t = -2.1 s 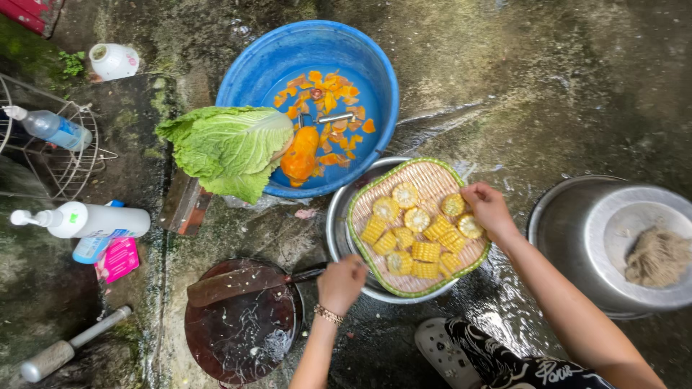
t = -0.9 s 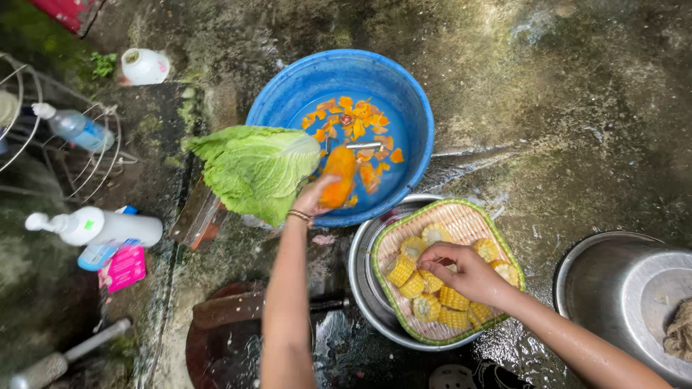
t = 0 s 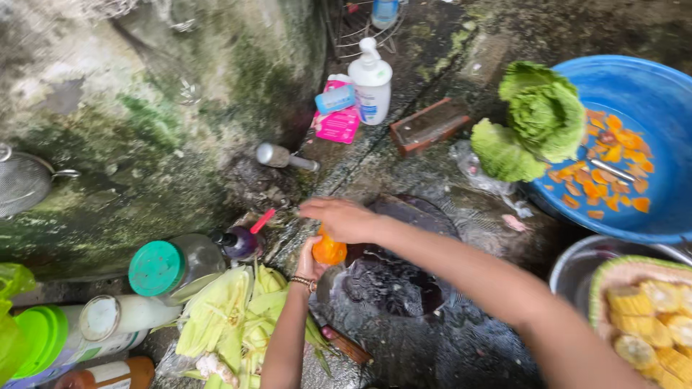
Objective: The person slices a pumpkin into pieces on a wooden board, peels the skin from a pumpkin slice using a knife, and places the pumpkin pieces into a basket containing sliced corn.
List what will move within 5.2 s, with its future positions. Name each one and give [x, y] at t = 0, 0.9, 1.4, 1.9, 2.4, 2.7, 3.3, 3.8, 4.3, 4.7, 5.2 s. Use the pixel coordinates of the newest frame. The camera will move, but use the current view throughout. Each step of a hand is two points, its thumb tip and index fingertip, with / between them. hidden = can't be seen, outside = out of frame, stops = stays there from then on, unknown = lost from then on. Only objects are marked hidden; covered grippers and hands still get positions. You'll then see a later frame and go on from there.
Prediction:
peeled orange pumpkin: [330, 247] [271, 235] [276, 250] [281, 242] [281, 260] [228, 251] [215, 245] [247, 236] [249, 238] [225, 243] [227, 240]
large black-handled cleaver: [391, 212] [391, 212] [391, 212] [391, 212] [391, 212] [398, 203] [354, 224] [336, 239] [319, 258] [309, 259] [388, 231]
round dark wooden cutting board: [400, 255] [400, 255] [400, 255] [400, 255] [400, 255] [400, 255] [318, 250] [303, 251] stops
red faucet handle: [262, 221] [262, 221] [262, 221] [216, 238] [203, 231] stops
left hand: [318, 235]/[332, 232] [266, 240]/[270, 227] [257, 254]/[249, 240] [217, 252]/[197, 255] [281, 268]/[294, 259] [258, 277]/[248, 254] [242, 262]/[220, 237] [263, 253]/[261, 233] [267, 256]/[262, 234] [245, 260]/[236, 241] [245, 258]/[233, 238]
right hand: [327, 229]/[301, 214] [274, 243]/[279, 215] [271, 254]/[279, 230] [276, 252]/[284, 225] [317, 288]/[298, 276] [442, 237]/[450, 212] [377, 258]/[388, 247] [359, 268]/[368, 245] [336, 279]/[329, 253] [338, 288]/[330, 269] [402, 258]/[399, 258]

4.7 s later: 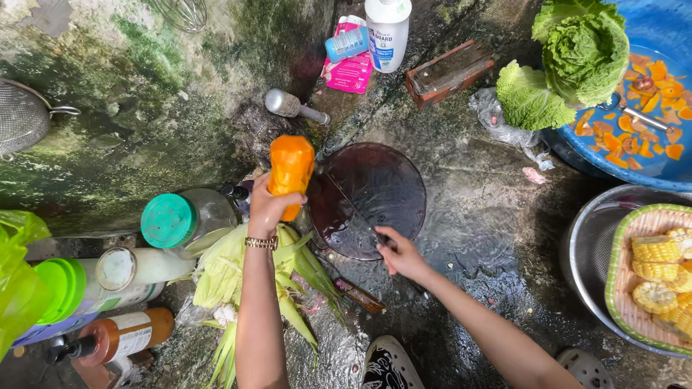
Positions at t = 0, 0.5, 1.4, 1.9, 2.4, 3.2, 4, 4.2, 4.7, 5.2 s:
peeled orange pumpkin: [290, 175] [291, 173] [316, 179] [314, 174] [313, 175] [335, 231] [402, 269] [407, 250] [395, 212] [400, 209]
large black-handled cleaver: [355, 213] [441, 202] [368, 230] [363, 220] [363, 234] [415, 206] [458, 194] [457, 198] [427, 194] [396, 195]
round dark wooden cutting board: [367, 201] [367, 201] [367, 201] [367, 201] [367, 201] [367, 201] [406, 207] [417, 207] stops
left hand: [302, 198]/[293, 177] [301, 197]/[290, 173] [328, 200]/[322, 184] [325, 194]/[322, 179] [326, 195]/[322, 181] [340, 254]/[331, 225] [403, 282]/[411, 277] [409, 260]/[416, 253] [410, 222]/[395, 196] [410, 224]/[402, 195]
right hand: [381, 247]/[376, 227] [452, 233]/[448, 231] [395, 263]/[389, 244] [392, 259]/[390, 240] [393, 256]/[393, 238] [430, 243]/[428, 236] [459, 235]/[454, 238] [463, 236]/[461, 247] [451, 246]/[452, 241] [441, 247]/[440, 238]

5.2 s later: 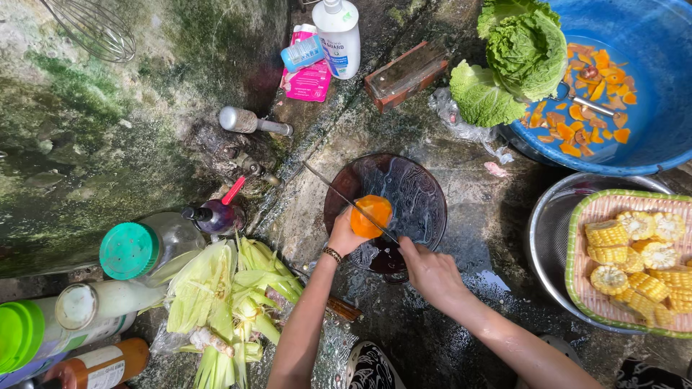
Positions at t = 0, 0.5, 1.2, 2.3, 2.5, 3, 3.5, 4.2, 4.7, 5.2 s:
peeled orange pumpkin: [370, 216] [370, 214] [379, 215] [379, 215] [382, 206] [366, 199] [353, 212] [345, 248] [329, 251] [337, 250]
large black-handled cleaver: [358, 206] [373, 210] [374, 216] [380, 228] [374, 214] [370, 212] [375, 207] [363, 215] [382, 230] [381, 234]
left hand: [380, 231]/[369, 203] [355, 234]/[349, 197] [388, 163]/[386, 126] [377, 199]/[371, 177] [394, 209]/[386, 193] [369, 195]/[367, 184] [347, 222]/[340, 201] [337, 261]/[331, 247] [324, 271]/[316, 254] [344, 268]/[327, 248]
right hand: [408, 253]/[407, 245] [403, 250]/[407, 246] [407, 253]/[404, 236] [395, 254]/[399, 242] [394, 249]/[395, 233] [376, 230]/[380, 223] [379, 223]/[386, 198] [396, 245]/[389, 214] [407, 259]/[408, 228] [374, 263]/[369, 244]

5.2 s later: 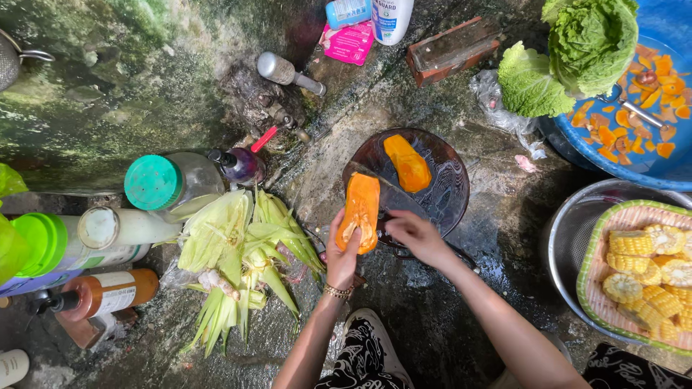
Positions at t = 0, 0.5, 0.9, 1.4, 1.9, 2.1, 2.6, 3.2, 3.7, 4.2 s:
peeled orange pumpkin: [360, 212] [340, 239] [327, 249] [238, 273] [239, 270] [239, 264] [280, 249] [364, 205] [372, 206] [372, 204]
small wooden-handled knife: [324, 256] [323, 257] [322, 258] [321, 258] [364, 251] [344, 261] [337, 259] [398, 229] [383, 222] [384, 221]
left hand: [361, 231]/[347, 210] [340, 233]/[335, 226] [328, 246]/[323, 243] [214, 284]/[244, 253] [211, 277]/[233, 247] [214, 272]/[237, 244] [285, 241]/[277, 231] [371, 212]/[358, 193] [371, 217]/[357, 206] [370, 214]/[354, 200]
right hand: [391, 232]/[388, 213] [355, 239]/[354, 226] [342, 251]/[338, 237] [340, 272]/[337, 255] [386, 264]/[381, 239] [366, 269]/[364, 250] [358, 267]/[352, 243] [405, 250]/[412, 233] [397, 255]/[404, 239] [392, 245]/[399, 237]

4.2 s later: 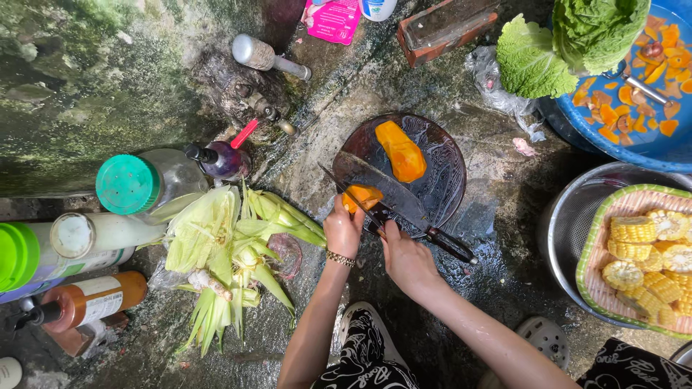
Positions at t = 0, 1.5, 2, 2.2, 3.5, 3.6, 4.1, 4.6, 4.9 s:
peeled orange pumpkin: [361, 199] [363, 208] [360, 206] [360, 207] [360, 198] [368, 198] [358, 201] [317, 216] [326, 220]
long pumpkin slice: hidden hidden hidden hidden hidden hidden hidden [310, 190] [316, 177]
small wooden-handled knife: [373, 219] [374, 238] [373, 235] [371, 234] [377, 205] [385, 210] [379, 213] [386, 218] [454, 176]
left hand: [360, 207]/[343, 194] [359, 226]/[348, 209] [358, 224]/[346, 209] [356, 224]/[345, 212] [366, 210]/[368, 190] [367, 205]/[369, 189] [354, 207]/[356, 192] [295, 208]/[288, 196] [297, 199]/[295, 202]
right hand: [384, 241]/[391, 232] [391, 265]/[397, 254] [400, 269]/[396, 243] [397, 267]/[393, 245] [387, 233]/[386, 222] [392, 232]/[391, 221] [393, 240]/[391, 230] [396, 236]/[402, 223] [450, 195]/[463, 185]

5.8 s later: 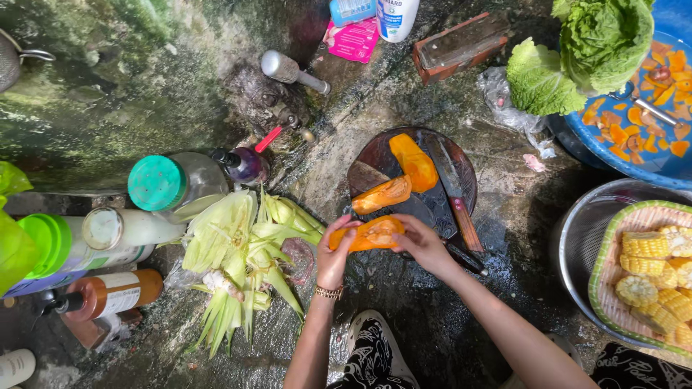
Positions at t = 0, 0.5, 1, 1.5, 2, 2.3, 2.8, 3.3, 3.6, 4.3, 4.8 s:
peeled orange pumpkin: [368, 233] [327, 248] [315, 259] [318, 245] [317, 242] [327, 242] [269, 276] [275, 274] [305, 256] [280, 258] [266, 280]
long pumpkin slice: [382, 196] [382, 196] [382, 196] [382, 196] [382, 196] [381, 201] [333, 210] [253, 222] stops
small wooden-handled knife: [457, 202] [457, 202] [457, 202] [454, 199] [452, 201] [452, 201] [452, 201] [452, 201] [452, 201] [401, 229] [327, 278]
left hand: [350, 228]/[347, 215] [308, 247]/[344, 256] [301, 257]/[326, 261] [302, 246]/[331, 239] [306, 245]/[329, 241] [341, 243]/[336, 236] [284, 272]/[281, 265] [270, 273]/[280, 263] [286, 254]/[306, 240] [259, 263]/[284, 247] [243, 282]/[265, 262]
right hand: [396, 236]/[393, 218] [344, 239]/[337, 221] [318, 266]/[310, 256] [458, 200]/[457, 196] [433, 253]/[441, 244] [399, 226]/[394, 206] [344, 219]/[343, 218] [368, 224]/[363, 216] [470, 207]/[487, 184] [405, 236]/[393, 222] [350, 286]/[331, 271]

